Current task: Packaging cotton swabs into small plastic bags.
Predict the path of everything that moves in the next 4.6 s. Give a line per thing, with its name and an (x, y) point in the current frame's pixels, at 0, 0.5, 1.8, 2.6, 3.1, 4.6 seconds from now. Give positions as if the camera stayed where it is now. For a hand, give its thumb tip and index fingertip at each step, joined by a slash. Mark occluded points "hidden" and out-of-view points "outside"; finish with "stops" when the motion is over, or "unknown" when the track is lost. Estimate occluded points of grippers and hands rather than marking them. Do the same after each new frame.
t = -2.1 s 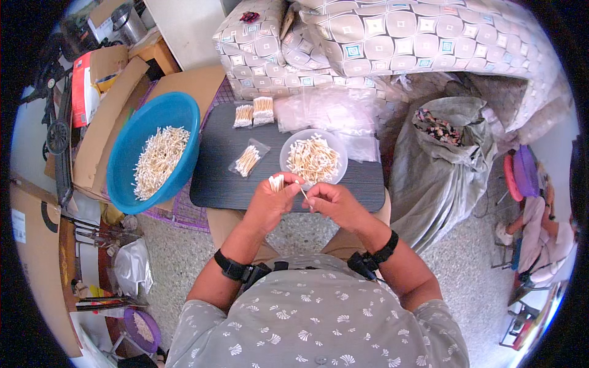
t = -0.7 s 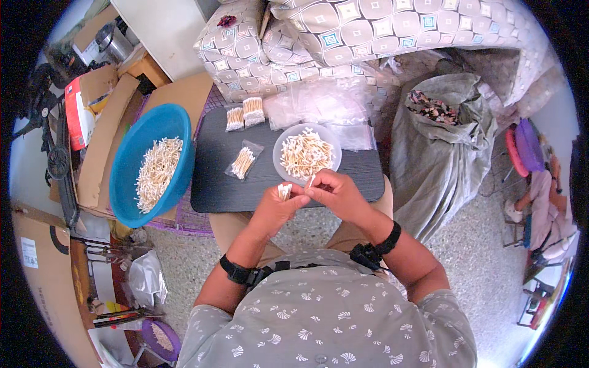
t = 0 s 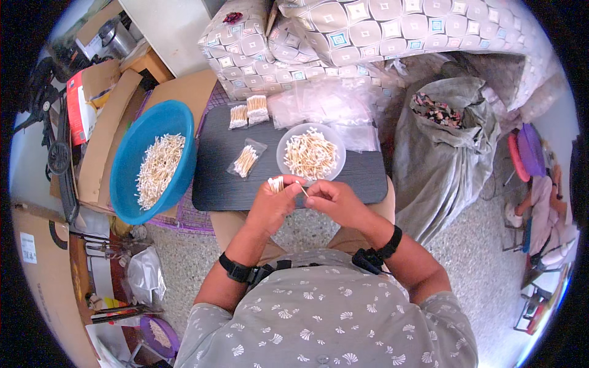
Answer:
bundle of cotton swabs: (275, 185) (281, 188) (263, 182) (265, 185) (267, 185) (260, 209)
single wooden cotton swab: hidden hidden hidden hidden (315, 143) (296, 207)
left hand: (298, 185)/(301, 184) (301, 187)/(303, 181) (269, 174)/(280, 176) (275, 180)/(285, 181) (278, 180)/(288, 181) (282, 208)/(285, 204)
right hand: (307, 202)/(312, 201) (311, 203)/(318, 202) (317, 169)/(317, 165) (307, 166)/(307, 164) (311, 148)/(310, 144) (310, 208)/(314, 205)

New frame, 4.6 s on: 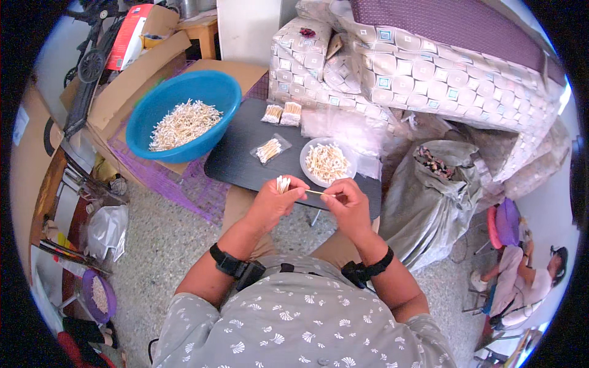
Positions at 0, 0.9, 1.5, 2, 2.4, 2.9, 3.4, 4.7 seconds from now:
bundle of cotton swabs: (283, 185) (304, 188) (301, 187) (299, 187) (304, 198) (302, 199) (292, 178) (310, 203)
left hand: (303, 189)/(305, 187) (325, 197)/(329, 194) (316, 189)/(321, 199) (310, 186)/(316, 198) (319, 204)/(316, 210) (317, 208)/(317, 215) (304, 182)/(307, 180) (310, 197)/(318, 204)
right hand: (325, 197)/(329, 195) (322, 208)/(323, 209) (312, 207)/(319, 202) (323, 200)/(323, 194) (313, 198)/(299, 186) (324, 192)/(315, 187) (329, 198)/(324, 191) (319, 199)/(320, 198)

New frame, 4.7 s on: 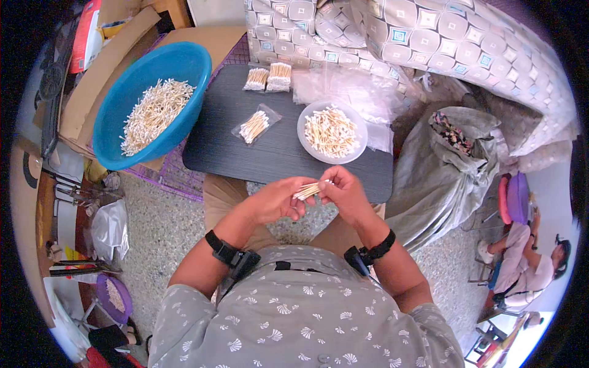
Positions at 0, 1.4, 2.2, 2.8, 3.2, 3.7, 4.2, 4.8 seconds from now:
bundle of cotton swabs: (309, 190) (303, 186) (308, 183) (308, 180) (307, 181) (307, 182) (301, 157) (293, 155)
small clear bag of cotton swabs: (256, 125) (256, 125) (260, 123) (269, 161) (267, 162) (268, 162) (274, 166) (275, 166)
left hand: (309, 185)/(319, 189) (301, 184)/(304, 182) (252, 132)/(252, 114) (268, 142)/(277, 138) (272, 140)/(281, 142) (271, 145)/(273, 144) stops
right hand: (320, 185)/(322, 182) (313, 184)/(311, 183) (316, 182)/(314, 181) (318, 180)/(315, 179) (317, 181)/(315, 180) (315, 182)/(314, 181) (311, 160)/(311, 157) (305, 156)/(302, 153)

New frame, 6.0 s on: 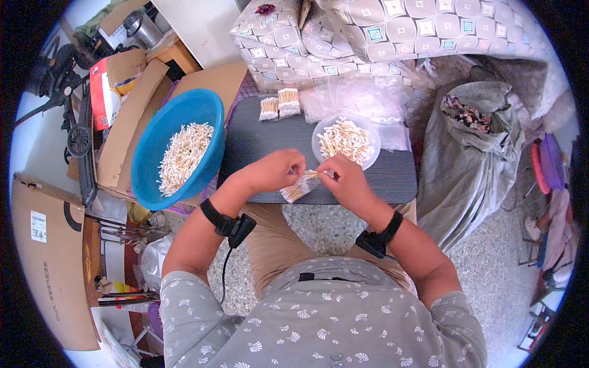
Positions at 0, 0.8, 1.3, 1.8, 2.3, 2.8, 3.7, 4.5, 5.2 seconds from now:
bundle of cotton swabs: (315, 174) (312, 181) (309, 180) (303, 184) hidden hidden hidden hidden hidden
small clear bag of cotton swabs: (299, 188) (304, 191) (300, 190) (295, 190) (291, 189) (292, 186) (305, 193) (315, 190) (314, 190)
left hand: (295, 177)/(299, 173) (303, 178)/(304, 172) (302, 179)/(304, 173) (299, 178)/(299, 173) (292, 176)/(292, 171) (292, 173)/(291, 169) (288, 199)/(286, 192) (292, 186)/(293, 187) (295, 189)/(296, 188)
right hand: (323, 175)/(324, 172) (319, 177)/(319, 175) (315, 181)/(315, 178) (313, 180)/(310, 173) (310, 182)/(306, 175) (313, 189)/(308, 177) (329, 189)/(329, 185) (339, 191)/(341, 189) (333, 192)/(332, 190)

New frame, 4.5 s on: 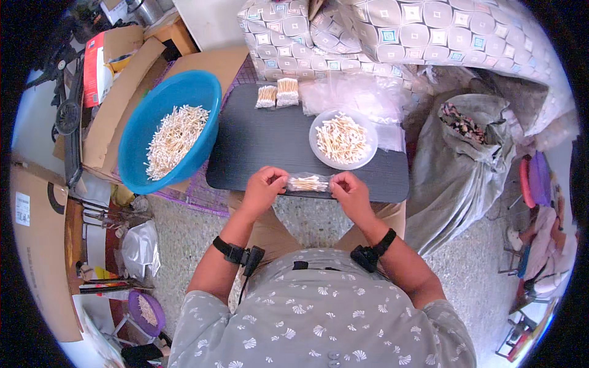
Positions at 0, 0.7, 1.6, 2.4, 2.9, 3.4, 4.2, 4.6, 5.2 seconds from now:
small clear bag of cotton swabs: (308, 183) (308, 183) (309, 185) (303, 182) (288, 171) (285, 157) stops
left hand: (285, 177)/(285, 178) (288, 182)/(288, 180) (293, 190)/(296, 182) (282, 175)/(283, 175) (269, 165)/(270, 165) unknown
right hand: (332, 186)/(334, 185) (326, 187)/(325, 185) (327, 190)/(328, 185) (325, 186)/(325, 183) (324, 188)/(323, 180) (327, 187)/(325, 182) (332, 192)/(329, 187) (329, 193)/(327, 189) (327, 190)/(325, 184)

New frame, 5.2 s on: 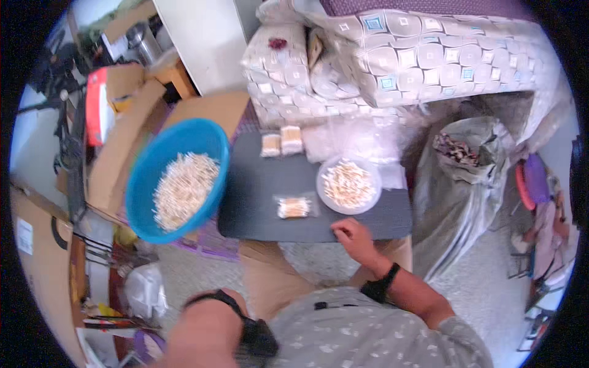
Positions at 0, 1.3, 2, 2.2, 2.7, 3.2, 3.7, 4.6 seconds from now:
single wooden cotton swab: hidden hidden hidden hidden hidden (379, 167) (352, 193) (349, 207)
left hand: outside/(201, 359) outside/(132, 363) (129, 352)/(124, 347) (121, 362)/(110, 354) (290, 227)/(297, 220) (323, 213)/(324, 212) (337, 196)/(340, 190) (338, 210)/(337, 205)
right hand: (337, 226)/(335, 221) (339, 226)/(337, 221) (369, 179)/(366, 174) (368, 173)/(366, 165) (358, 169)/(357, 165) (376, 167)/(376, 163) (369, 193)/(370, 190) (359, 211)/(360, 207)

